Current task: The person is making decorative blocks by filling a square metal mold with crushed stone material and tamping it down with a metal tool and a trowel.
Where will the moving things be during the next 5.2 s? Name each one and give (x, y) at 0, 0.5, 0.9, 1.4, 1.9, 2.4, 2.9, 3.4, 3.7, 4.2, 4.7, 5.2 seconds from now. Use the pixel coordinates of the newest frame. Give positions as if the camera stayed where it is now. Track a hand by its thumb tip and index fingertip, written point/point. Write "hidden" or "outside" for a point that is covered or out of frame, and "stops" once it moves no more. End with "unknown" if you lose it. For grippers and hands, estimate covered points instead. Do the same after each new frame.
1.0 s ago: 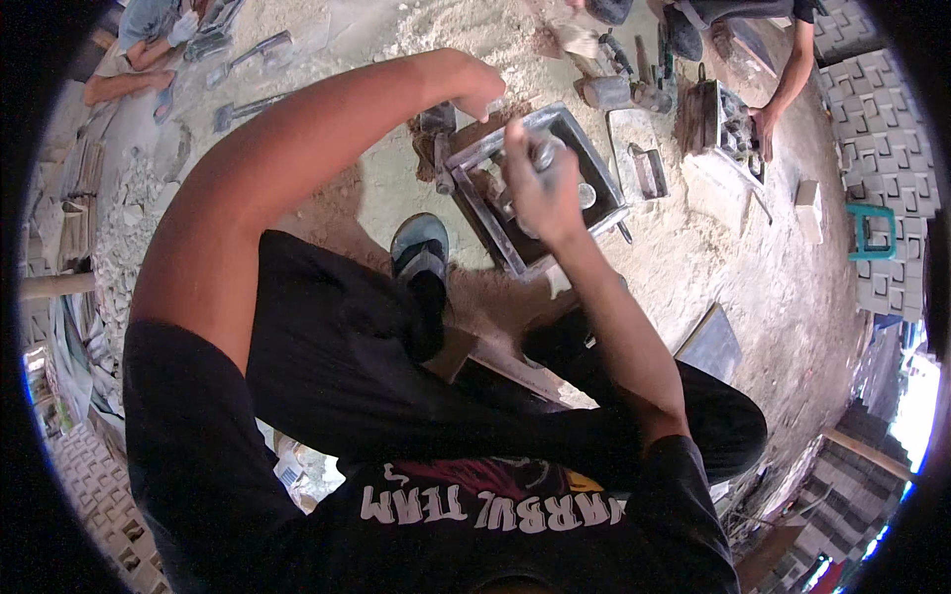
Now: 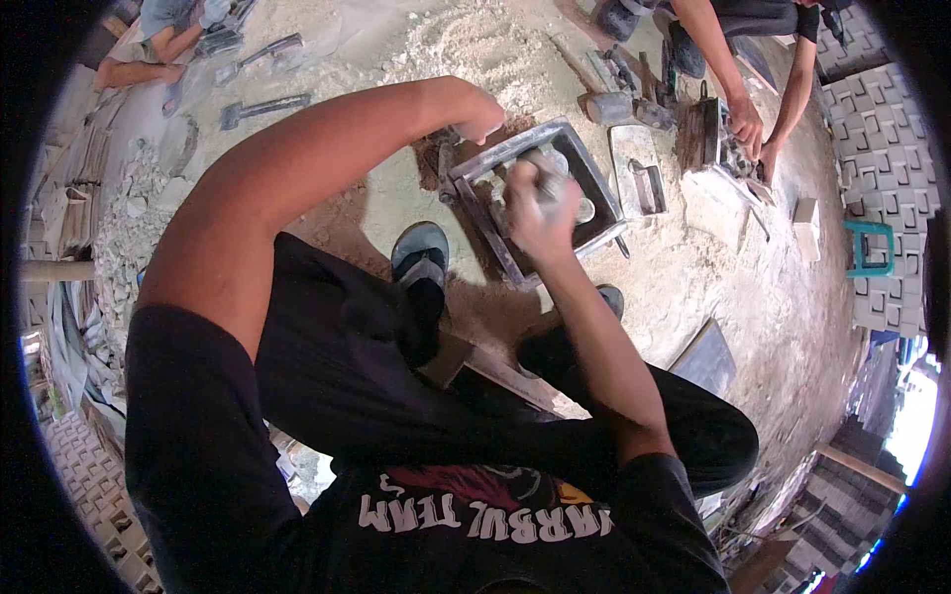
metal tamping tool: (547, 184) (507, 140) (516, 128) (524, 125) (510, 129) (527, 139) (511, 135) (523, 131) (536, 145) (564, 150) (589, 157) (576, 161)
left hand: (474, 143)/(472, 134) (441, 116)/(441, 111) (425, 115)/(427, 116) (424, 138)/(429, 127) (431, 139)/(431, 127) (427, 147)/(427, 129) (436, 151)/(436, 136) (435, 151)/(436, 136) (432, 153)/(430, 141) (452, 153)/(451, 137) (462, 152)/(461, 137) (466, 149)/(462, 135)
right hand: (513, 153)/(512, 188) (481, 105)/(492, 136) (502, 101)/(518, 109) (524, 89)/(538, 97) (502, 103)/(523, 113) (541, 65)/(533, 114) (497, 104)/(512, 102) (510, 93)/(522, 90) (536, 103)/(548, 103) (551, 109)/(563, 129) (588, 110)/(577, 146) (555, 125)/(554, 157)

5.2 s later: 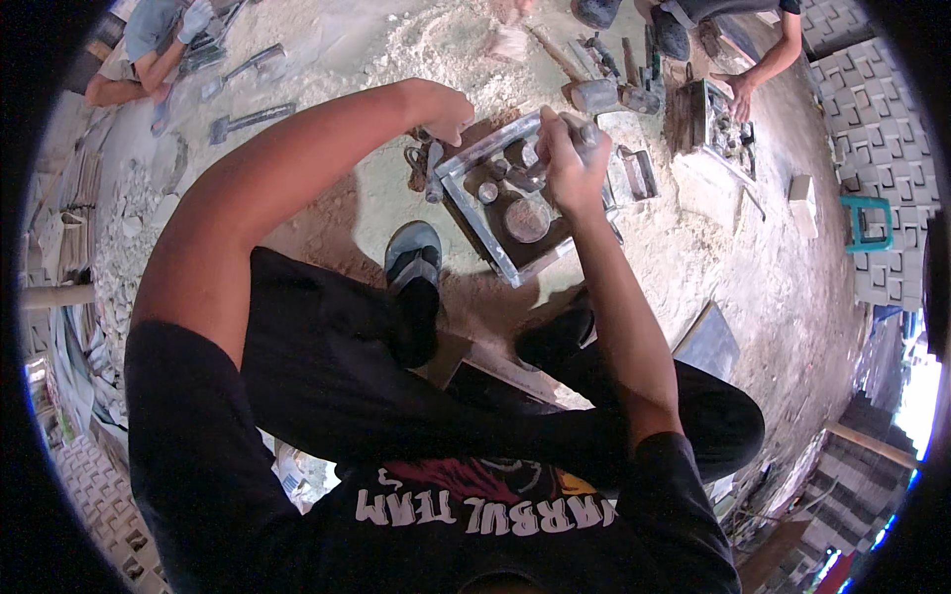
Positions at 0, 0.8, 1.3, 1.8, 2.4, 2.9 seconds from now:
metal tamping tool: (562, 151) (511, 134) (536, 148) (548, 148) (538, 165) (551, 192)
left hand: (453, 147)/(448, 132) (446, 150)/(447, 136) (434, 152)/(428, 137) (450, 129)/(444, 116) (443, 143)/(437, 130) (455, 140)/(456, 126)
right hand: (538, 117)/(539, 148) (482, 102)/(490, 134) (531, 102)/(526, 132) (557, 90)/(548, 130) (512, 131)/(518, 165) (518, 152)/(515, 186)

